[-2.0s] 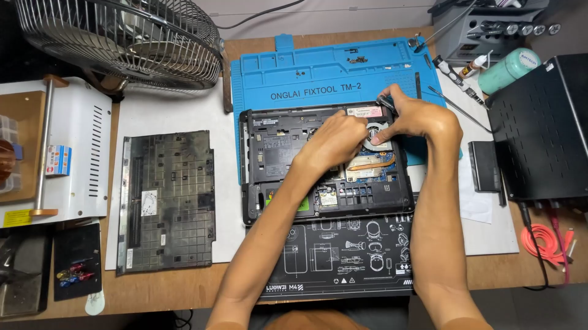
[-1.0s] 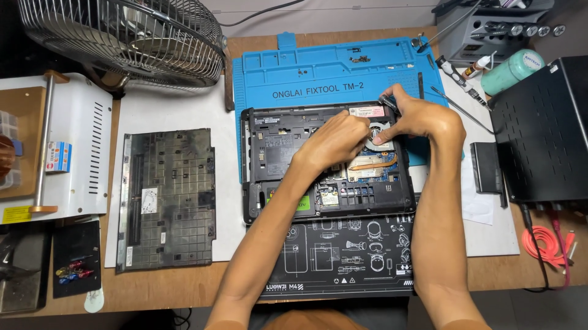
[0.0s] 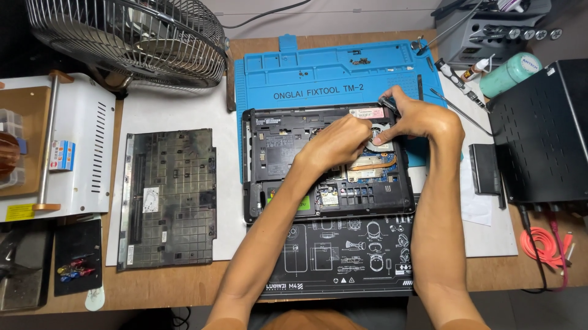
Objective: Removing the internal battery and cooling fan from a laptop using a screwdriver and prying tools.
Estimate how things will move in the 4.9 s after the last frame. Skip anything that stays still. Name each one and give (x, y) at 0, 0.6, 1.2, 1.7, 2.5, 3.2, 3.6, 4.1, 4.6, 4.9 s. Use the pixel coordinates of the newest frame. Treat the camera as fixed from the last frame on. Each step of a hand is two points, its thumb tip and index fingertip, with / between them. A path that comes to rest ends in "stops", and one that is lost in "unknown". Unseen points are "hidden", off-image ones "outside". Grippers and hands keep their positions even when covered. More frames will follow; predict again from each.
black screwdriver with silver cap: (388, 104) (389, 105) (389, 106) (398, 100) (404, 97) (475, 80) (479, 98) (478, 98) (447, 92) (452, 92)
thin metal prying spudger: (462, 112) (462, 112) (462, 112) (462, 112) (462, 112) (462, 112) (457, 105) (463, 112) (437, 110) (435, 109)
left hand: (359, 145)/(360, 149) (360, 147)/(360, 151) (364, 144)/(363, 145) (363, 149)/(361, 148) (365, 147)/(373, 137) (370, 157)/(367, 144) stops
right hand: (374, 145)/(386, 102) (375, 147)/(386, 104) (373, 145)/(385, 105) (382, 116)/(395, 100) (387, 109)/(399, 101) (464, 78)/(451, 90) (458, 117)/(458, 107) (462, 113)/(462, 107) (436, 104)/(433, 98) (442, 103)/(437, 97)

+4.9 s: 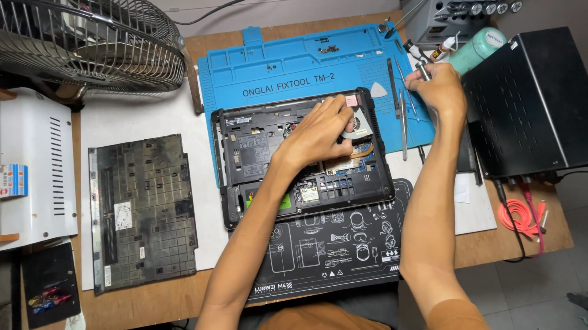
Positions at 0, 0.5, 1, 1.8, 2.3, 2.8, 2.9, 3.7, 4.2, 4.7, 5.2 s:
silver laptop cooling fan: (358, 125) (361, 119) (358, 97) (430, 115) (448, 112) (463, 110) (461, 105) (454, 108) stops
black screwdriver with silver cap: (424, 72) (405, 77) (381, 80) (540, 36) (552, 41) (528, 51) (511, 55) (445, 63) (397, 71) (363, 79) (341, 100)
left hand: (350, 146)/(344, 134) (346, 141)/(345, 130) (355, 120)/(345, 109) (417, 125)/(422, 103) (441, 116)/(460, 98) (449, 115)/(454, 96) (447, 115)/(446, 97) (312, 119)/(312, 102) (280, 117)/(279, 99) (270, 122)/(268, 103) (296, 129)/(295, 109)
right hand: (414, 84)/(409, 78) (383, 85)/(392, 98) (361, 97)/(363, 94) (514, 26)/(512, 29) (526, 25)/(525, 28) (504, 42)/(503, 43) (489, 50)/(489, 56) (425, 64)/(438, 83) (386, 73)/(402, 93) (348, 87)/(374, 101) (328, 104)/(342, 106)

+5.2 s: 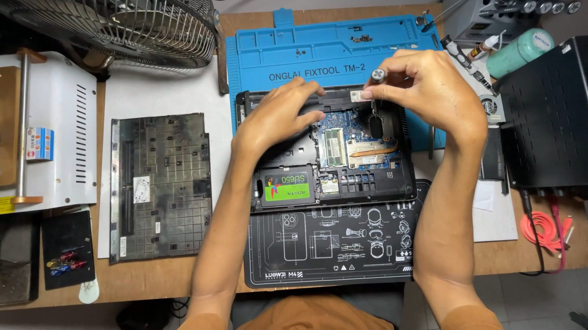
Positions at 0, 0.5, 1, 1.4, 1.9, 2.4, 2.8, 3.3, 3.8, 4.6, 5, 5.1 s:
black screwdriver with silver cap: (376, 90) (373, 86) (425, 65) (422, 75) (430, 60) (397, 81) (386, 81) (371, 87) (333, 91) (343, 165) (341, 153) (339, 153)
left hand: (323, 117)/(323, 96) (334, 117)/(338, 101) (283, 85)/(287, 69) (315, 104)/(317, 86) (335, 119)/(335, 102) (326, 115)/(327, 96) (326, 116)/(327, 97) (318, 118)/(320, 98) (316, 132)/(316, 110) (307, 184)/(317, 186) (350, 239)/(348, 239) (348, 239)/(349, 238)
right hand: (361, 93)/(376, 97) (359, 92)/(375, 88) (416, 61)/(435, 64) (413, 55)/(420, 70) (396, 75)/(425, 79) (395, 63)/(417, 95) (373, 91)/(397, 99) (373, 99)/(372, 98) (322, 109)/(317, 89) (331, 165)/(346, 155) (331, 161)/(358, 145) (325, 160)/(349, 144)

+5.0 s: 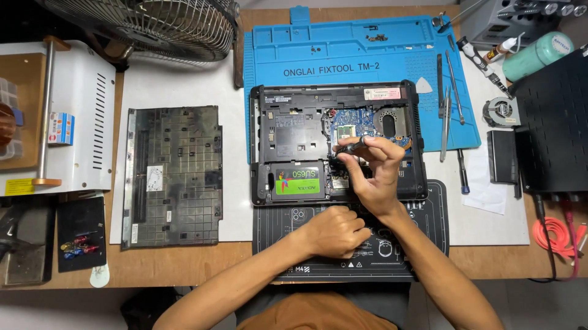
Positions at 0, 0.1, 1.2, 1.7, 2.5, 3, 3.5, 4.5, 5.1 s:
black screwdriver with silver cap: (352, 148) (350, 148) (331, 161) (331, 159) (327, 157) stops
right hand: (341, 156)/(370, 140) (335, 155)/(360, 139) (327, 167)/(333, 160) (327, 166)/(334, 155) (320, 167)/(327, 151) (324, 163)/(325, 147) (327, 162)/(338, 142) (324, 166)/(332, 145) (328, 164)/(332, 144)

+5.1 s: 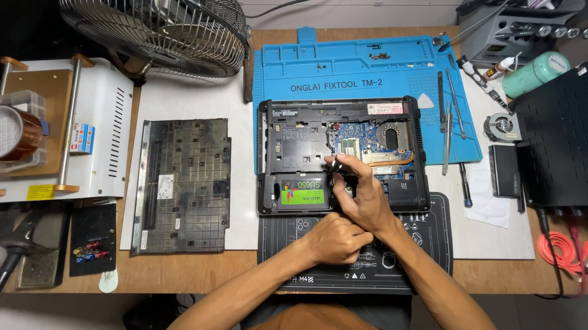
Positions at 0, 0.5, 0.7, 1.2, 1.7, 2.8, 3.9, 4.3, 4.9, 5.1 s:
black screwdriver with silver cap: (335, 167) (337, 165) (339, 163) (336, 165) (335, 166) (340, 165) (351, 175) (357, 176) (358, 177) (361, 178)
left hand: (359, 243)/(362, 241) (354, 240)/(353, 241) (330, 215)/(350, 209) (326, 194)/(332, 158) (323, 195)/(321, 154) (319, 190)/(320, 157) (328, 183)/(329, 154) (330, 182)/(328, 154) (329, 181)/(331, 156) (326, 179)/(326, 154)
right hand: (333, 177)/(337, 158) (332, 177)/(342, 161) (336, 174)/(342, 154) (331, 178)/(339, 160) (329, 179)/(337, 162) (335, 175)/(341, 156) (342, 182)/(368, 174) (348, 182)/(378, 178) (347, 183)/(378, 178) (350, 183)/(382, 182)

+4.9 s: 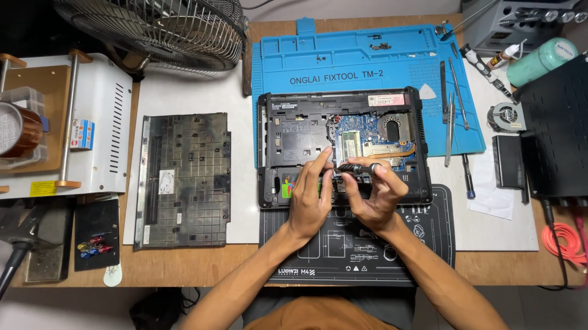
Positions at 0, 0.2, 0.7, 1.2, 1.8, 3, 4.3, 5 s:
black screwdriver with silver cap: (357, 169) (361, 170) (352, 178) (357, 182) (352, 180) (336, 178) (315, 226) (329, 215)
black laptop with open underside: (343, 148) (343, 148) (343, 148) (343, 148) (343, 148) (342, 150) (343, 148) (351, 137)
left hand: (329, 173)/(330, 148) (325, 171)/(326, 146) (322, 114)/(328, 104) (302, 69)/(318, 54) (315, 71)/(311, 65) (275, 98)/(283, 90) (273, 96)/(277, 88) (286, 99)/(290, 90)
right hand: (346, 175)/(378, 169) (349, 175)/(382, 173) (340, 182)/(367, 185) (348, 185)/(369, 193) (340, 182)/(360, 187) (333, 190)/(336, 177) (308, 211)/(306, 202) (320, 195)/(314, 185)

